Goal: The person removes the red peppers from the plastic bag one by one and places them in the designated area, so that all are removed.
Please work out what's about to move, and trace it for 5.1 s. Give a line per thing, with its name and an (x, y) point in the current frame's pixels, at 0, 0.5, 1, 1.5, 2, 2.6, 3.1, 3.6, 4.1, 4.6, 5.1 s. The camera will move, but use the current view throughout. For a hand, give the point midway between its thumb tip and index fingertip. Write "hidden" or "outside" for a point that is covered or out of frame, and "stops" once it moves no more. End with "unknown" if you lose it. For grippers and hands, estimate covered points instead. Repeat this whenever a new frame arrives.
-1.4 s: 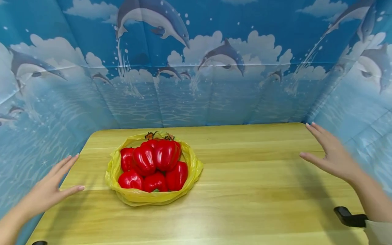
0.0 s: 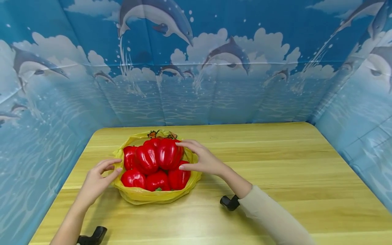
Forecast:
red bell pepper: (169, 154) (169, 153) (168, 154) (169, 155) (172, 149) (193, 137) (206, 136) (211, 136) (212, 131) (211, 129) (210, 128)
right hand: (184, 156) (176, 154) (174, 155) (173, 156) (177, 152) (198, 139) (211, 138) (216, 138) (216, 133) stops

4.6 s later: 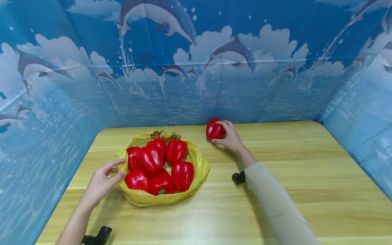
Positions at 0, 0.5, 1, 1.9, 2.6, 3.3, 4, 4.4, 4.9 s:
right hand: (220, 131) (220, 131) (224, 127) (206, 150) (190, 171) (187, 177) unknown

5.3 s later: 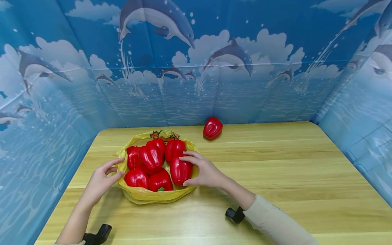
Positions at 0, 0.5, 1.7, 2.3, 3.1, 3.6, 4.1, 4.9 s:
red bell pepper: (181, 170) (184, 166) (207, 147) (224, 146) (236, 146) (237, 145) (233, 138) (231, 133)
right hand: (187, 171) (189, 167) (214, 149) (230, 147) (242, 146) (243, 144) (240, 136) (237, 131)

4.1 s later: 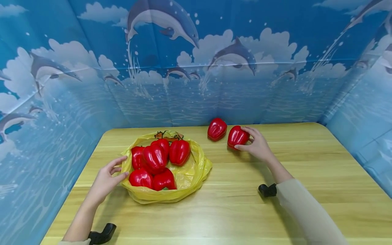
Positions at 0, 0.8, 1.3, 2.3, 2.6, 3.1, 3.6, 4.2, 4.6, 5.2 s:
red bell pepper: (238, 137) (235, 133) stops
right hand: (244, 136) (242, 131) (240, 130) (241, 128) (241, 127) (234, 129) (219, 134) (199, 142) (183, 145) (167, 150)

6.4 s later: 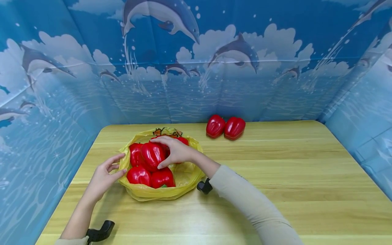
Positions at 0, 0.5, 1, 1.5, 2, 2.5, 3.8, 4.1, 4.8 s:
red bell pepper: (153, 156) (155, 156) (162, 152) (170, 149) (180, 144) (198, 136) (246, 140) (253, 139) (260, 140)
right hand: (160, 153) (162, 153) (170, 151) (178, 147) (188, 142) (208, 134) (254, 138) (260, 138) (267, 138)

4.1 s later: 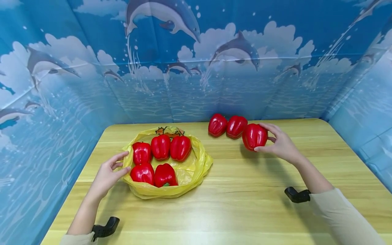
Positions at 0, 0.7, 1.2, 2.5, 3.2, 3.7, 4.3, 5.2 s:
red bell pepper: (255, 137) (261, 138) (258, 136) (256, 129) (257, 132) stops
left hand: (135, 159) (136, 160) (137, 161) (136, 162) (136, 164) (136, 165) stops
right hand: (262, 135) (269, 136) (265, 135) (263, 127) (264, 125) (250, 129) (212, 154) (172, 181)

